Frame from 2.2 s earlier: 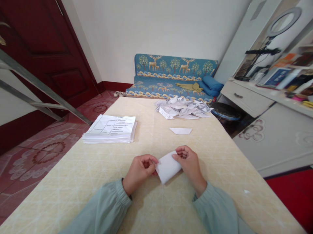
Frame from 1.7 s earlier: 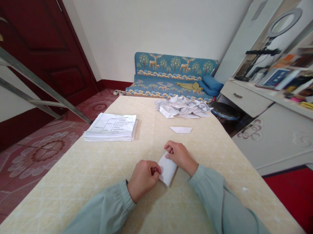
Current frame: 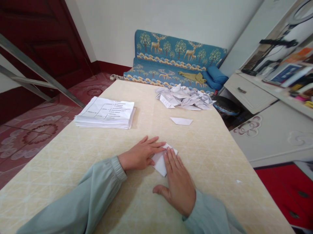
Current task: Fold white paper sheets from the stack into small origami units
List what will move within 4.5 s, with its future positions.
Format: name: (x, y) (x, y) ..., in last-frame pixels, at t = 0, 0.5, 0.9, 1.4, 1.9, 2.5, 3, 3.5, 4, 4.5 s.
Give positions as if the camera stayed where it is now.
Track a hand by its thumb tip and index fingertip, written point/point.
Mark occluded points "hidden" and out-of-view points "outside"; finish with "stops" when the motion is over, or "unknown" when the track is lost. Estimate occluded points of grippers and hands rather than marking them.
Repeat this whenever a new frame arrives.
folded white paper sheet: (163, 159) (164, 159) (164, 159) (164, 159) (164, 159) (165, 160) (166, 144) (161, 134) (153, 143) (162, 145)
left hand: (152, 162)/(168, 149) (152, 162)/(167, 149) (152, 162)/(168, 149) (152, 162)/(168, 149) (152, 162)/(167, 150) (156, 165)/(163, 141) (158, 145)/(156, 152) (164, 147)/(163, 148) (159, 144)/(156, 144) (159, 145)/(157, 148)
right hand: (152, 190)/(164, 153) (156, 211)/(161, 166) (159, 197)/(165, 160) (161, 185)/(170, 153) (166, 153)/(172, 140) (166, 149)/(170, 151) (172, 140)/(173, 138) (164, 143)/(163, 149) (158, 150)/(159, 156) (174, 140)/(174, 148)

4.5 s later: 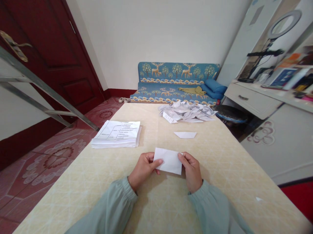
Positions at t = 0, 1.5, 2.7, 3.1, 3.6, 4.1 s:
folded white paper sheet: (168, 161) (166, 173) (177, 159) (164, 165) (166, 179) (158, 166)
left hand: (164, 161)/(163, 164) (158, 164)/(161, 165) (148, 152)/(148, 155) (160, 155)/(159, 161) (164, 163)/(165, 168) (153, 151)/(150, 160)
right hand: (179, 155)/(180, 163) (174, 161)/(173, 165) (189, 153)/(188, 155) (176, 157)/(175, 161) (168, 164)/(167, 169) (171, 164)/(170, 169)

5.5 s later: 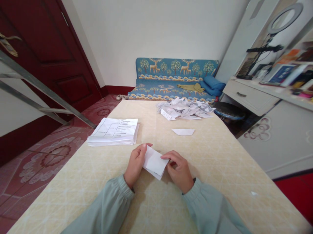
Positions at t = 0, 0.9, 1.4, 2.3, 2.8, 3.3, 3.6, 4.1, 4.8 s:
folded white paper sheet: (156, 162) (166, 152) stops
left hand: (147, 145)/(152, 146) (160, 164)/(165, 167) (159, 171)/(167, 170) (162, 164)/(162, 166) (162, 159)/(158, 161) (161, 157)/(158, 159) (161, 157)/(160, 158) (161, 156)/(160, 158) (160, 157)/(158, 155)
right hand: (168, 165)/(161, 159) (176, 155)/(180, 146) (174, 161)/(172, 162) (176, 163)/(173, 164) stops

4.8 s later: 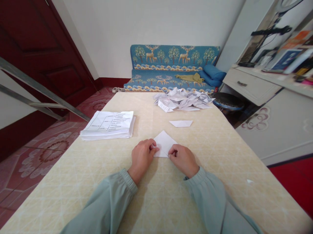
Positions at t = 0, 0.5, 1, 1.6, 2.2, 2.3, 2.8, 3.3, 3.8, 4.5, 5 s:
folded white paper sheet: (163, 144) (163, 145) (163, 144) (163, 144) (161, 145) (161, 146) (164, 150) (167, 155) (166, 155) (170, 164) (168, 163)
left hand: (157, 149)/(155, 147) (158, 149)/(160, 149) (161, 153)/(160, 155) (159, 153)/(163, 153) (161, 162)/(161, 161) (165, 164)/(162, 160) (160, 157)/(162, 156) (158, 156)/(163, 158) (159, 160)/(165, 158) (159, 161)/(164, 162) (157, 162)/(162, 165)
right hand: (173, 155)/(170, 156) (173, 155)/(170, 156) (172, 155)/(170, 156) (167, 156)/(169, 154) (173, 145)/(174, 139) (174, 144)/(174, 139) (181, 154)/(177, 151) (174, 148)/(171, 149) (169, 151)/(166, 145) (179, 157)/(178, 154) (169, 163)/(164, 161)

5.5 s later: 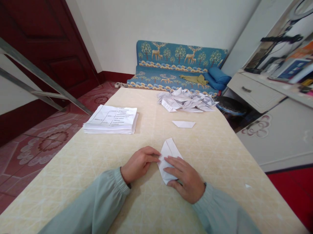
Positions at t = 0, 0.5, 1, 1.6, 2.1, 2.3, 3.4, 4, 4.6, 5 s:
folded white paper sheet: (170, 160) (170, 159) (169, 156) (169, 154) stops
left hand: (151, 160)/(163, 163) (151, 161)/(164, 162) (151, 161)/(164, 162) (156, 164)/(162, 164) (154, 163)/(162, 158) (156, 162)/(164, 159) (161, 165)/(166, 166) (163, 164)/(171, 163) (166, 166)/(171, 164) (166, 164)/(171, 164)
right hand: (169, 182)/(164, 172) (170, 178)/(165, 174) (172, 173)/(170, 174) (171, 162)/(173, 164) (172, 160)/(173, 163) (172, 159)/(173, 162) (175, 158)/(174, 159) (176, 157)/(175, 158) (174, 159)/(176, 159) (176, 158)/(176, 158)

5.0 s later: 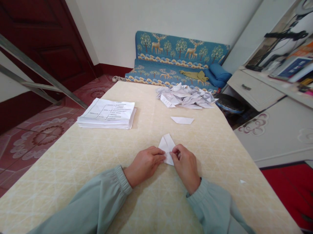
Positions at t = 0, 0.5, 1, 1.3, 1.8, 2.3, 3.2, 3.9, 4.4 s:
folded white paper sheet: (167, 150) (167, 149) (167, 149) (167, 148) (166, 149) (166, 148) (168, 151) (172, 155) (170, 160)
left hand: (163, 160)/(168, 159) (163, 159)/(167, 160) (160, 158)/(165, 159) (159, 164)/(165, 161) (153, 157)/(160, 157) (158, 157)/(162, 152) (158, 158)/(166, 156) (158, 156)/(166, 157) (162, 162)/(166, 161)
right hand: (173, 153)/(173, 154) (171, 154)/(172, 153) (172, 154)/(170, 157) (168, 158)/(168, 160) (163, 159)/(169, 156) (163, 159)/(168, 155) (174, 143)/(174, 136) (173, 140)/(172, 139) (184, 171)/(183, 173)

